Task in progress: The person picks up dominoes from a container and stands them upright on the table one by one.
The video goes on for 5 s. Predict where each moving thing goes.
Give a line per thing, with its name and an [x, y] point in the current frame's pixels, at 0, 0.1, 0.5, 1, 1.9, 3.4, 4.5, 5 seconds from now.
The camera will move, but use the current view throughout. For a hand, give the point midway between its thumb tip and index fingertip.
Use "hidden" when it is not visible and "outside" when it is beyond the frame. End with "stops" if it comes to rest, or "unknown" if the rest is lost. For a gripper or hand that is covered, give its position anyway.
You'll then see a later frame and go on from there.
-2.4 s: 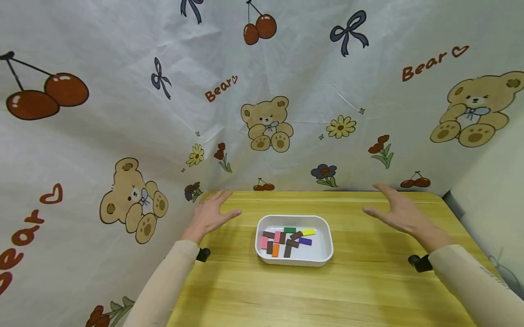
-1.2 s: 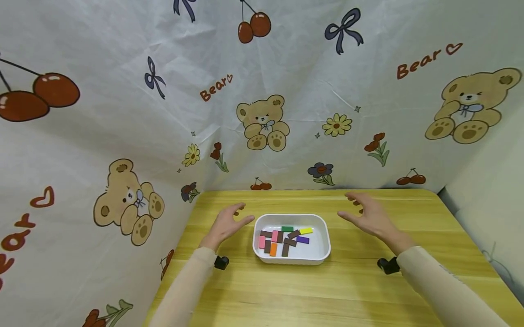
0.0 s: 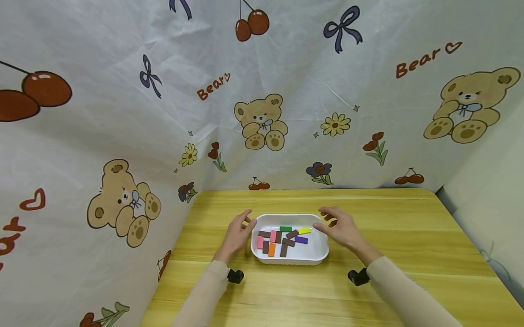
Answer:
purple domino: [301, 240] [301, 240] [301, 240] [301, 240] [301, 240] [299, 239] [305, 219] [320, 212]
right hand: [320, 219] [318, 220] [310, 225] [301, 228] [301, 235] [302, 241] [306, 221] [322, 214]

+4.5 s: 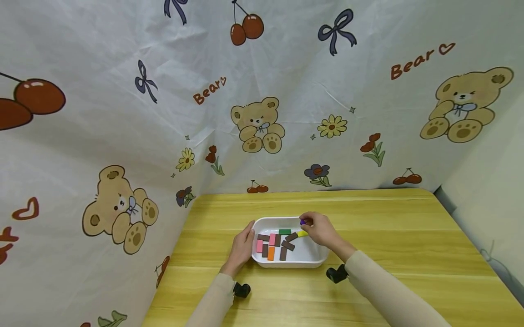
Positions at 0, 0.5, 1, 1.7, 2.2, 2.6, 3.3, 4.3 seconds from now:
purple domino: [303, 222] [318, 214] [326, 214] [332, 227] [332, 231] stops
right hand: [305, 224] [320, 216] [328, 215] [334, 228] [336, 231] [335, 226] [319, 220] [299, 228]

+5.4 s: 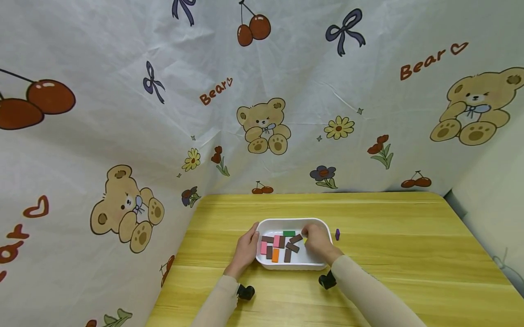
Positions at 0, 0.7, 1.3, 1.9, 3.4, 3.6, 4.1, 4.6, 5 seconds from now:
yellow domino: [306, 240] [302, 237] [299, 231] [302, 229] [331, 223] [340, 222] [346, 228] [343, 232] [343, 233]
right hand: [311, 241] [305, 238] [302, 232] [303, 232] [334, 226] [343, 223] [349, 229] [347, 233] [347, 234]

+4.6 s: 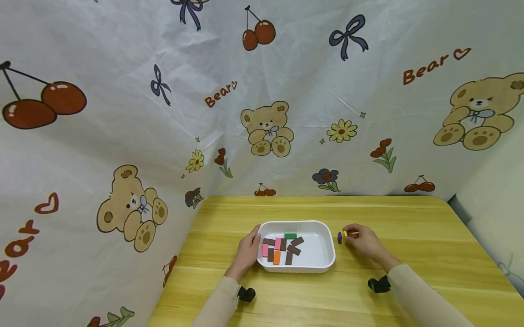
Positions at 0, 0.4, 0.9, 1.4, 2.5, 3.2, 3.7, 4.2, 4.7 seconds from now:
right hand: [349, 236] [349, 237] [347, 230] [335, 227] [305, 236] [299, 240] stops

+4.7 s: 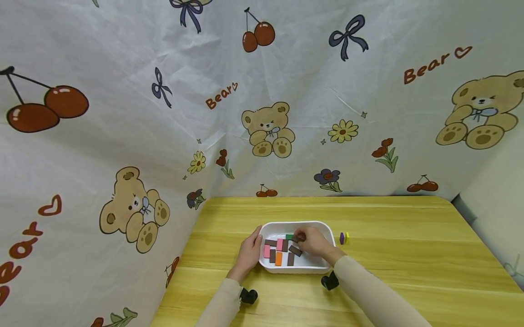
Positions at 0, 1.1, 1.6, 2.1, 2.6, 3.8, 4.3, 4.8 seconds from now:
brown domino: [298, 238] [312, 232] [325, 229] [338, 226] [353, 227] [354, 238] stops
right hand: [301, 243] [311, 238] [324, 235] [336, 231] [351, 232] [358, 242] [357, 242] [355, 235]

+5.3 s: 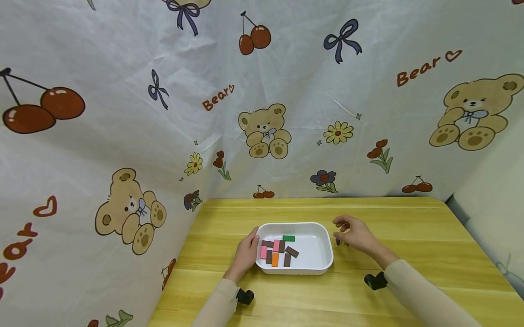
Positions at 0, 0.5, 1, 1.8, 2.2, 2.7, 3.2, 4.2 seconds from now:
brown domino: [292, 252] [292, 252] [292, 252] [292, 252] [292, 252] [291, 251] [290, 249] [292, 241]
right hand: [338, 230] [321, 233] [309, 238] [299, 244] [295, 247] [294, 252] [293, 252] [294, 246]

